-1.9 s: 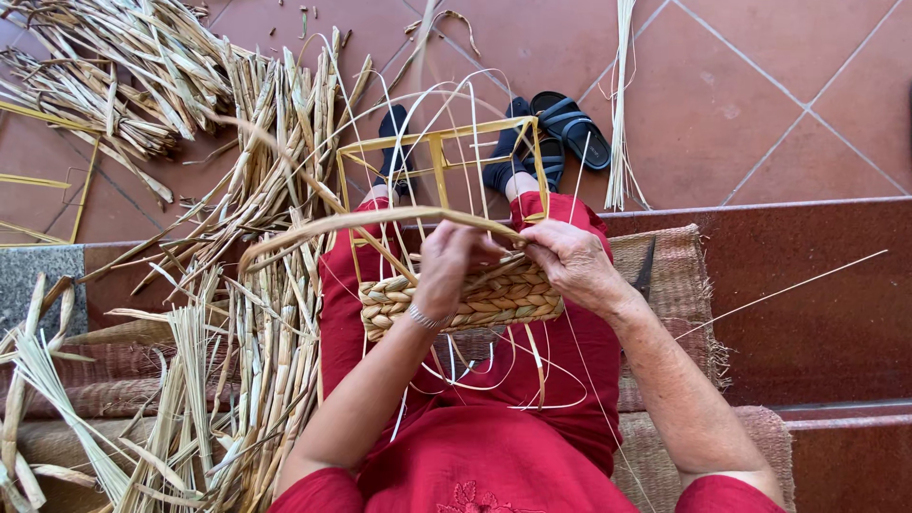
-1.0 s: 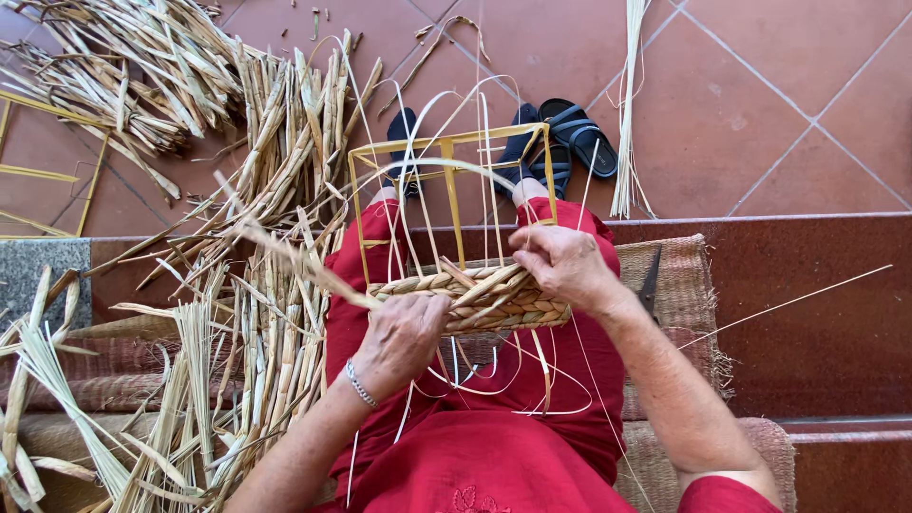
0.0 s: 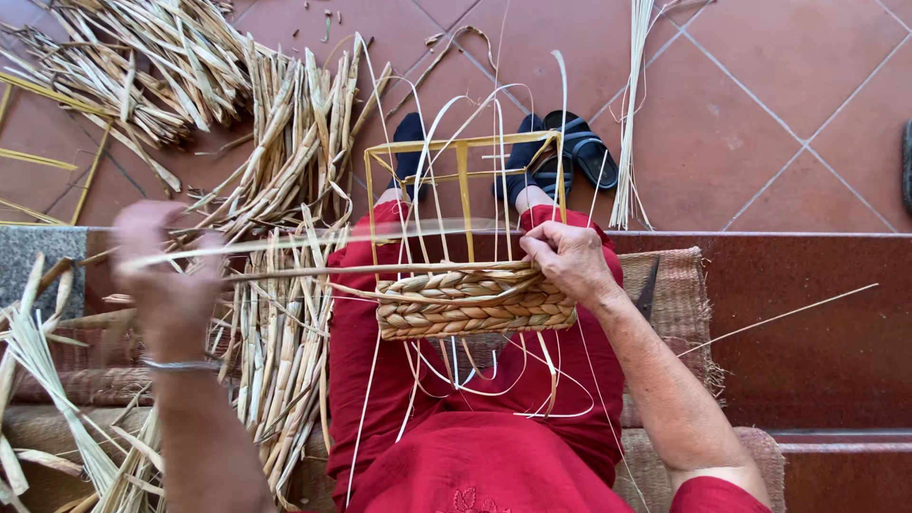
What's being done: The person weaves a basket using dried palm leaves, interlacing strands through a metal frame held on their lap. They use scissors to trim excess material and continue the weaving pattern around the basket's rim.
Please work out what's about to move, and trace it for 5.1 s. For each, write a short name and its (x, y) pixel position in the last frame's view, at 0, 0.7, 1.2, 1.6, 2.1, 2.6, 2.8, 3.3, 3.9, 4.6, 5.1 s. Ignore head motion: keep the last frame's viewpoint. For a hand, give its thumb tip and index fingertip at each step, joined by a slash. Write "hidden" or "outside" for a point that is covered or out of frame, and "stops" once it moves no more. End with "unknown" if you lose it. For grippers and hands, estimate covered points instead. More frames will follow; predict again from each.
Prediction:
partly woven basket on yellow metal frame: (473, 259) (472, 265) (473, 264) (472, 263) (473, 263) (469, 261) (476, 243) (493, 214) (482, 204) (490, 202) (484, 208)
left hand: (211, 245)/(194, 223) (477, 304)/(479, 278) (462, 273)/(471, 249) (500, 298)/(510, 289) (470, 237)/(484, 256) (464, 243)/(419, 165) (496, 256)/(478, 204) (464, 267)/(460, 258) (453, 253)/(446, 250) (517, 188)/(507, 188) (510, 236)/(502, 232)
right hand: (524, 243)/(524, 242) (529, 269)/(517, 250) (524, 270)/(524, 256) (522, 260)/(525, 251) (520, 261)/(520, 251) (516, 273)/(508, 262) (513, 249)/(513, 246) (517, 214)/(522, 205) (513, 213)/(505, 201) (519, 216)/(512, 204) (511, 217)/(508, 201)

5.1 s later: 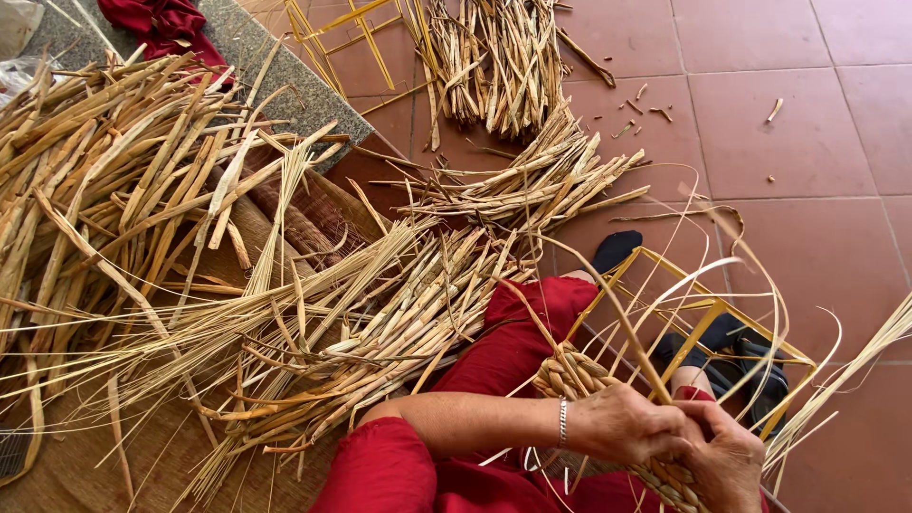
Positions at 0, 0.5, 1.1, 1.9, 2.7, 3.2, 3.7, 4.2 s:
partly woven basket on yellow metal frame: (667, 392) (667, 393) (658, 389) (670, 402) (668, 404) (642, 424) (635, 426) (625, 427)
left hand: (687, 444)/(675, 430) (633, 409)/(619, 402) (496, 307)/(503, 286) (647, 396)/(655, 389) (672, 412)/(662, 388) (648, 392)/(664, 387) (644, 408)/(658, 392) (615, 435)/(607, 412)
right hand: (678, 417)/(685, 401) (678, 412)/(680, 408) (673, 406)/(692, 395) (666, 417)/(671, 406) (680, 423)/(681, 412) (671, 424)/(685, 414) (636, 427)/(633, 414) (637, 434)/(648, 418)

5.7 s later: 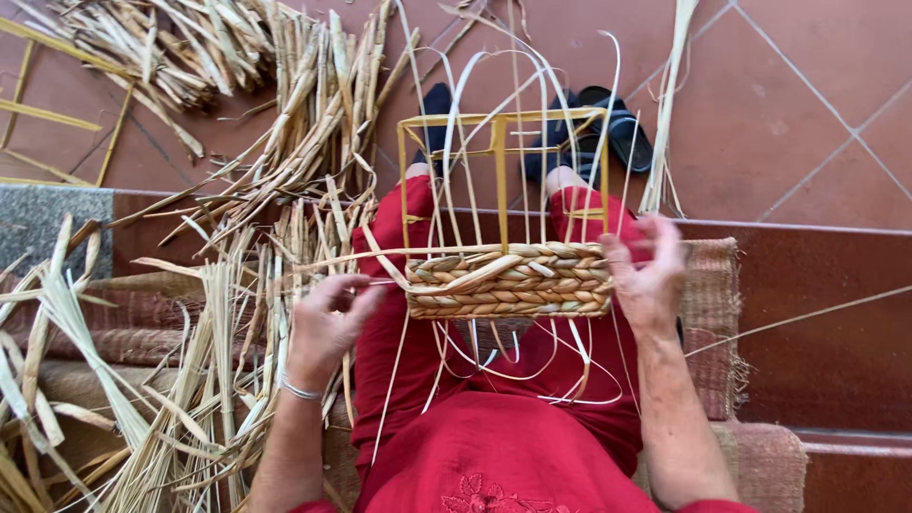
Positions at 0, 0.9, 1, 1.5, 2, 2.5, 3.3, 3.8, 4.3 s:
left hand: (380, 289)/(371, 275) (473, 241)/(472, 231) (491, 213)/(475, 212) (467, 273)/(481, 271) (435, 290)/(419, 278) (354, 325)/(339, 334) (314, 327)/(309, 328) (365, 302)/(356, 288) (267, 260)/(257, 268)
right hand: (600, 239)/(626, 221) (504, 251)/(498, 240) (503, 249)/(496, 237) (488, 241)/(487, 237) (487, 238)/(490, 238) (491, 231)/(493, 230) (485, 228)/(472, 224) (481, 262)/(476, 236) (602, 124)/(635, 85)

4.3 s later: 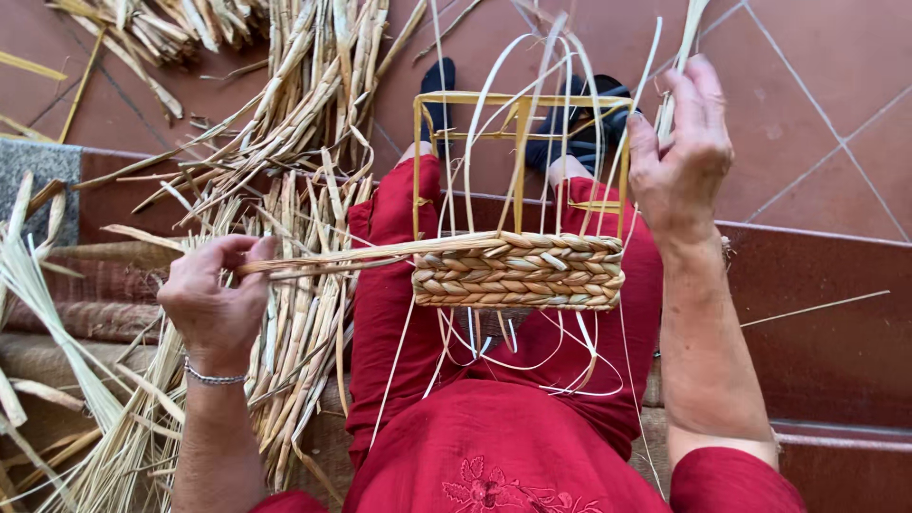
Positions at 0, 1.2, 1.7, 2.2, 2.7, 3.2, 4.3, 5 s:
partly woven basket on yellow metal frame: (520, 228) (523, 225) (521, 224) (521, 222) (511, 192) (514, 193) (501, 217) (501, 217)
dried palm leaf strand: hidden hidden hidden hidden hidden hidden (346, 249) (408, 235)
left hand: (269, 235)/(256, 242) (444, 261)/(447, 230) (468, 191)/(464, 195) (454, 256)/(450, 221) (409, 269)/(387, 278) (322, 206)/(313, 213) (349, 299)/(351, 276) (398, 268)/(386, 234)
right hand: (625, 114)/(664, 76) (487, 246)/(483, 231) (491, 232)/(488, 221) (479, 234)/(475, 229) (488, 206)/(487, 199) (496, 211)/(493, 196) (395, 236)/(378, 200) (413, 249)/(405, 238)

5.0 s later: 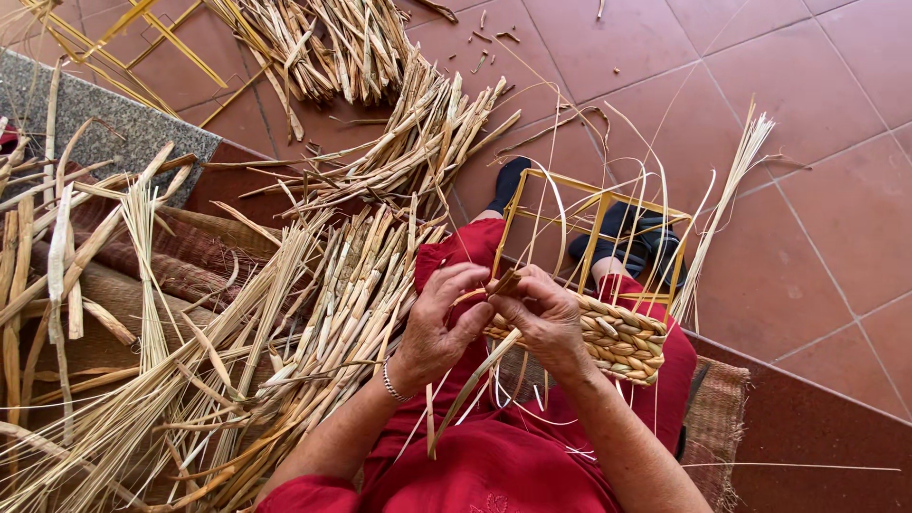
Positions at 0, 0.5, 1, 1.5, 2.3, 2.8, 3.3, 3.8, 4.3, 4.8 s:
dried palm leaf strand: (499, 285) (338, 300) (445, 293) (438, 296) hidden hidden hidden hidden hidden hidden
left hand: (487, 308)/(486, 278) (202, 161)/(206, 155) (516, 289)/(513, 283) (542, 318)/(537, 305) (516, 288)/(515, 279) (510, 308)/(515, 305) (473, 304)/(474, 295) (462, 312)/(464, 300) (500, 289)/(501, 284) (456, 276)/(472, 284)
right hand: (496, 299)/(492, 288) (500, 303)/(496, 292) (549, 303)/(553, 295) (549, 300)/(554, 295) (539, 300)/(536, 291) (526, 296)/(526, 293) (524, 289)/(528, 282) (517, 307)/(512, 286) (525, 298)/(523, 291) (518, 291)/(518, 282)

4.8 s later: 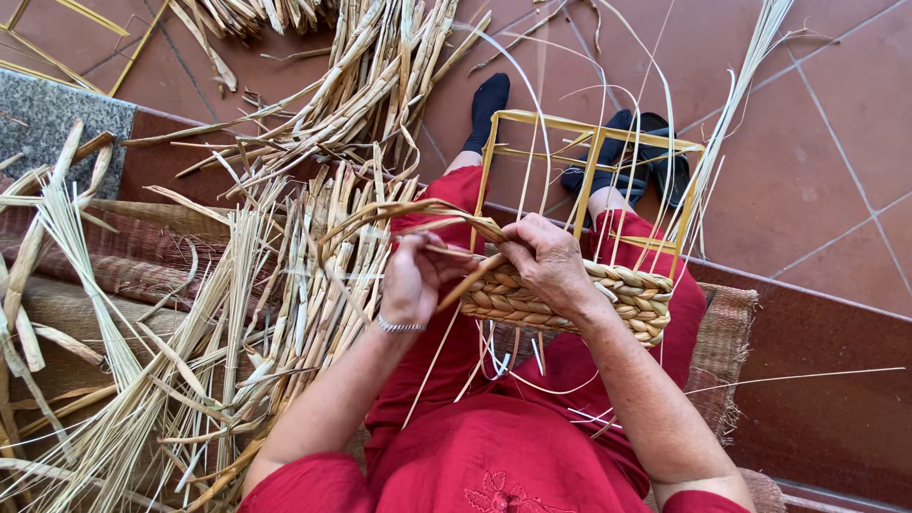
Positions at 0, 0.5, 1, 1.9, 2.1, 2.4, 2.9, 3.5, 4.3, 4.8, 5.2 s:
partly woven basket on yellow metal frame: (577, 249) (576, 252) (577, 251) (579, 249) (579, 250) (574, 248) (574, 252) (556, 255) (501, 250) (504, 252) (578, 254)
thin white strip: (791, 375) (791, 375) (791, 375) (791, 375) (791, 375) (791, 375) (791, 375) (791, 375) (788, 401) (772, 344) hidden
left hand: (430, 235)/(450, 242) (461, 246)/(453, 219) (441, 276)/(426, 252) (480, 238)/(481, 216) (483, 221)/(487, 193) (445, 214)/(445, 193) (434, 208)/(440, 214) (400, 214)/(412, 225) (368, 229)/(375, 229) (338, 250)/(336, 240) (380, 270)/(413, 234)
right hand: (502, 246)/(501, 236) (489, 253)/(493, 247) (497, 235)/(512, 207) (473, 244)/(487, 226) (464, 248)/(484, 244) (507, 254)/(508, 226) (725, 274)/(717, 268) (678, 286)/(677, 269) (740, 377)/(741, 384) (748, 362)/(752, 363) (555, 378)/(552, 372)

